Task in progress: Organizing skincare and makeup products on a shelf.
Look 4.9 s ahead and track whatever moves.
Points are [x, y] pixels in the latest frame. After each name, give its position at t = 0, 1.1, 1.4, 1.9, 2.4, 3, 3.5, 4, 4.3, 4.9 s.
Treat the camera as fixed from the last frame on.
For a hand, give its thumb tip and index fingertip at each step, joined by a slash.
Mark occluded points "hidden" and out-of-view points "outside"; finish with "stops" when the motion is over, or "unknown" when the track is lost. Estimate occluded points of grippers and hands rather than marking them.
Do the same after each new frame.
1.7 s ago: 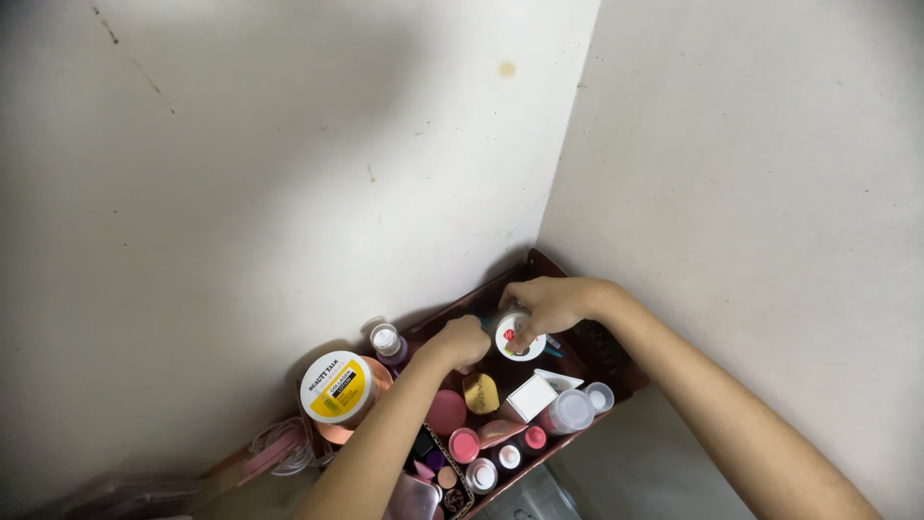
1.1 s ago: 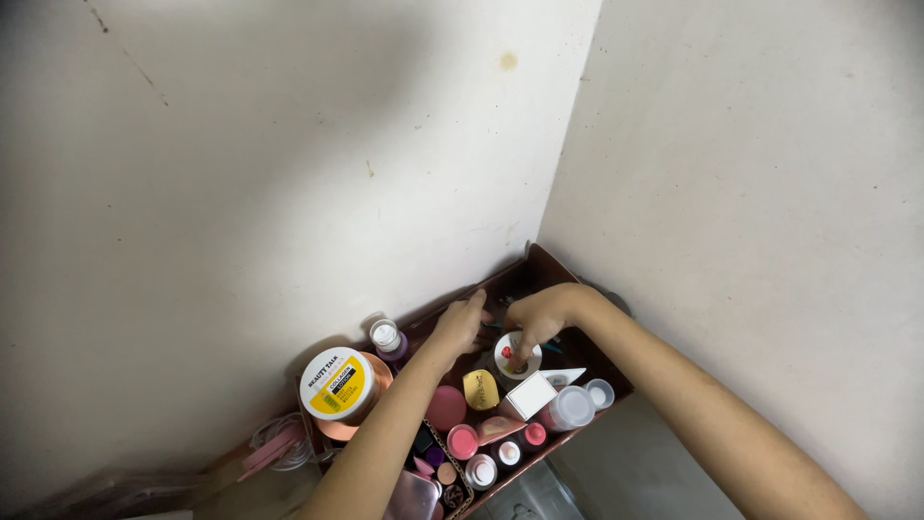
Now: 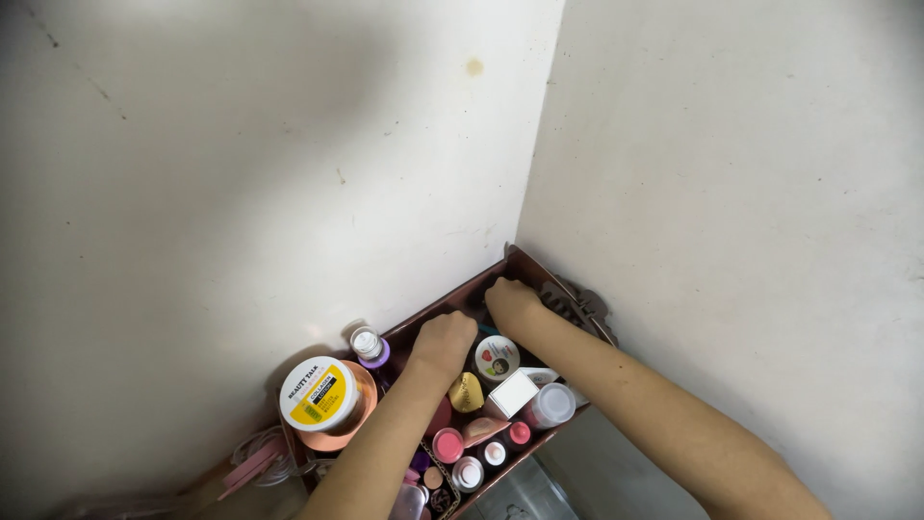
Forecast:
slim black cosmetic tube: hidden [325, 479] [325, 495] [318, 504] [351, 483] hidden hidden hidden hidden hidden
small lilac-white cosmetic tubes: hidden [437, 474] [421, 498] [439, 488] [428, 504] stops
teal eyebrow razor: [470, 341] [470, 341] [470, 341] [470, 341] [470, 341] [470, 341] [470, 341] [478, 329] [447, 308] [348, 499]
left hand: [455, 340]/[460, 341] [352, 513]/[333, 501] outside/[344, 511] outside/[336, 519] [355, 500]/[343, 494] [328, 507]/[323, 488] [432, 379]/[437, 366] [440, 369]/[441, 357] [414, 402]/[422, 366] [312, 489]/[305, 465]
right hand: [509, 315]/[503, 312] [442, 511]/[452, 488] outside/[435, 494] [436, 517]/[439, 488] outside/[392, 472] [353, 503]/[343, 459] [502, 318]/[499, 316] [498, 332]/[499, 323] [472, 307]/[473, 298] [386, 481]/[386, 461]

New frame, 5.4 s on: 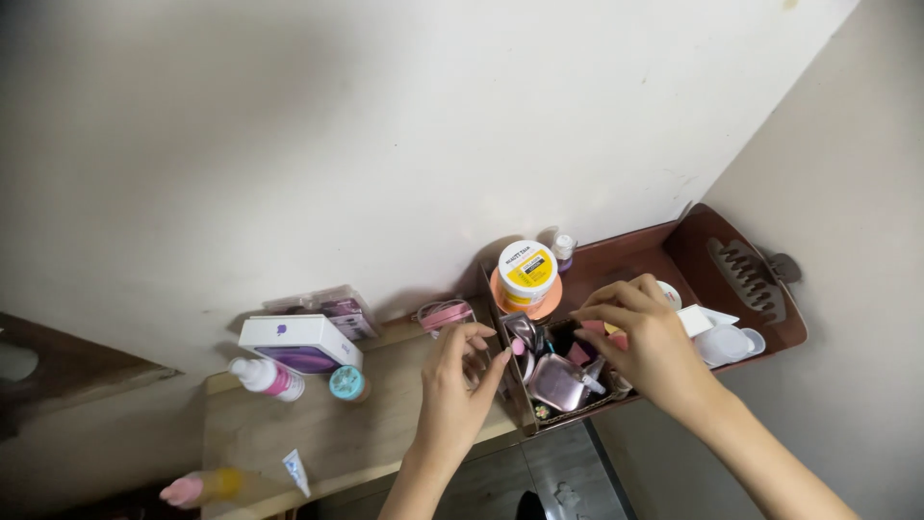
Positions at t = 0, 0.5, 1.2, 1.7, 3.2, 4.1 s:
amber bottle with pink cap: [204, 487] [204, 487] [240, 472] [236, 467] [508, 334] [621, 264]
left hand: [507, 352]/[489, 336] [248, 487]/[240, 485] [249, 507]/[216, 456] [257, 472]/[240, 470] [540, 356]/[522, 316] [584, 265]/[587, 232]
right hand: [584, 340]/[577, 318] [311, 468]/[302, 443] [227, 493]/[238, 454] [303, 471]/[320, 439] [579, 319]/[578, 302] [630, 264]/[627, 247]

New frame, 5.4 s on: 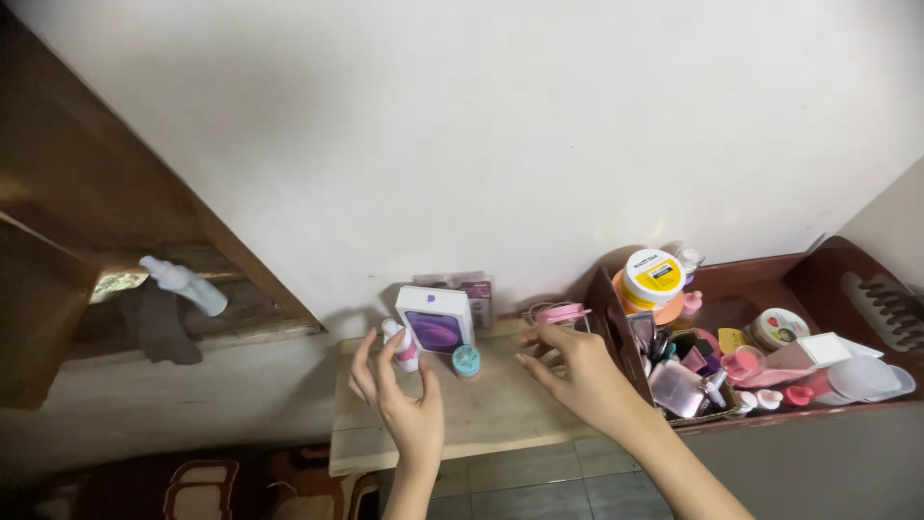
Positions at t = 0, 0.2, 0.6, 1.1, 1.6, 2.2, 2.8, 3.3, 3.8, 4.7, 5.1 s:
white spray bottle with pink label: [401, 347] [394, 349] [407, 344] [532, 331] [709, 265] [767, 262] [729, 271] [704, 263] stops
small jar with teal lid: [466, 361] [459, 364] [475, 360] [642, 343] [770, 315] [756, 330] stops
white and purple iPhone box: [435, 319] [435, 319] [435, 319] [435, 319] [435, 319] [435, 319] [435, 319] [435, 319] [429, 317] [739, 281] [846, 255]
left hand: [426, 361]/[405, 333] [409, 361]/[364, 338] [416, 355]/[392, 346] [550, 349]/[527, 318] [743, 287]/[727, 246] [800, 285]/[781, 246] [710, 265]/[722, 237] [709, 270]/[724, 241] [428, 346]/[390, 301] [765, 290]/[751, 233] [875, 257]/[866, 232]
right hand: [523, 359]/[522, 340] [455, 382]/[465, 351] [457, 373]/[481, 346] [643, 368]/[664, 316] [778, 323]/[773, 295] [841, 274]/[832, 227] [765, 265]/[756, 242] [773, 255]/[771, 232] [511, 316]/[504, 292] [832, 300]/[818, 226] outside/[917, 217]

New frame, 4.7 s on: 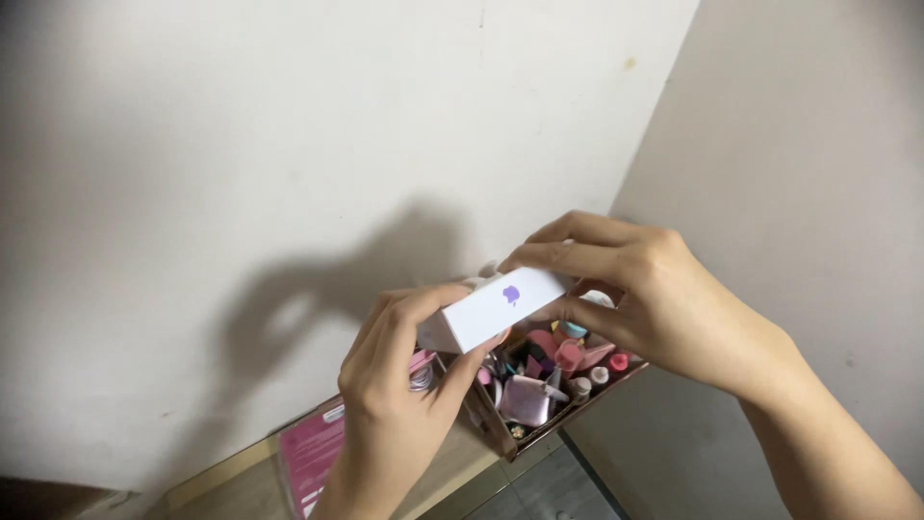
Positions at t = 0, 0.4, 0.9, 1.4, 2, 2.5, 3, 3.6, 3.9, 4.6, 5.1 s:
white and purple iPhone box: [498, 309] [595, 239] [578, 250] [585, 226] stops
flat pink plastic package: [312, 456] [312, 456] [312, 456] [312, 456] [323, 474] [307, 458] [643, 236] [597, 238] [589, 252] [593, 240] [593, 240]
left hand: [490, 332]/[454, 291] [605, 242]/[593, 223] [581, 247]/[576, 221] [560, 241]/[553, 210] [289, 500]/[267, 491] [286, 508]/[262, 464] [617, 261]/[608, 200] [601, 234]/[597, 228] [587, 247]/[576, 234] [531, 239]/[524, 217] [348, 379]/[341, 362]
right hand: [540, 324]/[506, 266] [637, 230]/[617, 203] [614, 226]/[594, 209] [623, 225]/[610, 204] [347, 490]/[358, 453] [342, 515]/[328, 461] [717, 216]/[721, 194] [645, 209]/[636, 196] [644, 208]/[642, 205] [626, 245]/[623, 230] [391, 416]/[391, 390]

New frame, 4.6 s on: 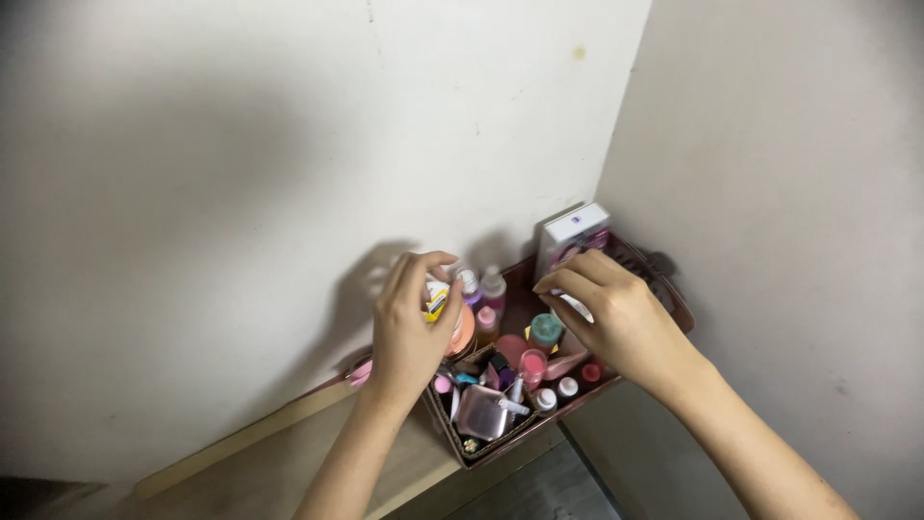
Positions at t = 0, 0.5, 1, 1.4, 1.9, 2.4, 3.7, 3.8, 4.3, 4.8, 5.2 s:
rose-gold makeup brush: hidden [309, 387] [327, 390] [275, 433] [340, 460] [426, 408] [475, 391] [497, 392] [498, 334] [441, 349] [445, 345]
left hand: [460, 284]/[451, 262] [298, 405]/[292, 387] [309, 405]/[307, 401] [247, 482]/[243, 479] [311, 499]/[312, 492] [415, 427]/[443, 428] [465, 416]/[454, 409] [480, 416]/[470, 401] [433, 385]/[429, 351] [425, 381]/[416, 357] [347, 410]/[331, 385]
right hand: [551, 301]/[547, 285] [321, 453]/[325, 426] [310, 465]/[318, 454] [281, 472]/[285, 459] [334, 445]/[337, 424] [459, 439]/[500, 363] [481, 431]/[489, 347] [486, 423]/[490, 359] [491, 339]/[493, 314] [445, 367]/[446, 340] [382, 377]/[374, 347]

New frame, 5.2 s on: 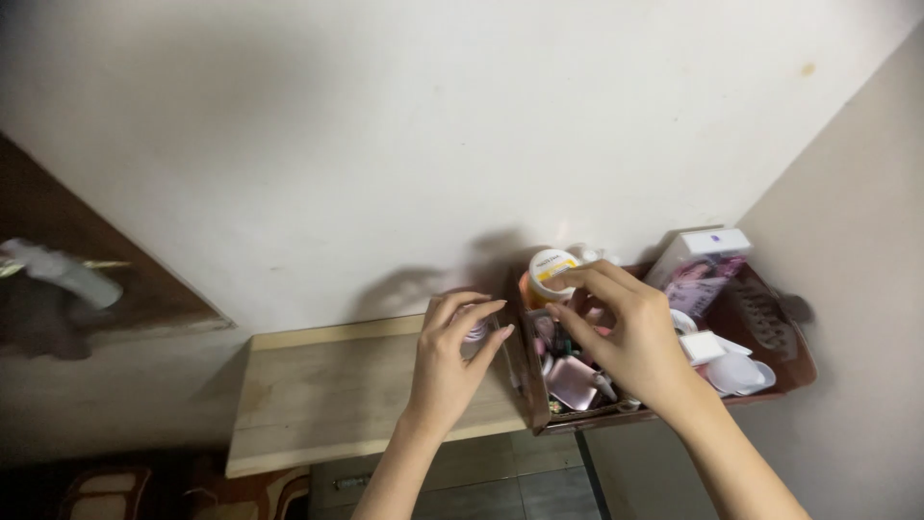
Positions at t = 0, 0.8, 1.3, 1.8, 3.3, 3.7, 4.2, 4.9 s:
left hand: [508, 331]/[501, 304] [287, 405]/[276, 399] [309, 422]/[314, 400] [281, 458]/[266, 423] outside outside outside outside
right hand: [557, 311]/[558, 283] [314, 398]/[320, 392] [365, 426]/[379, 410] [362, 436]/[362, 426] outside outside outside outside

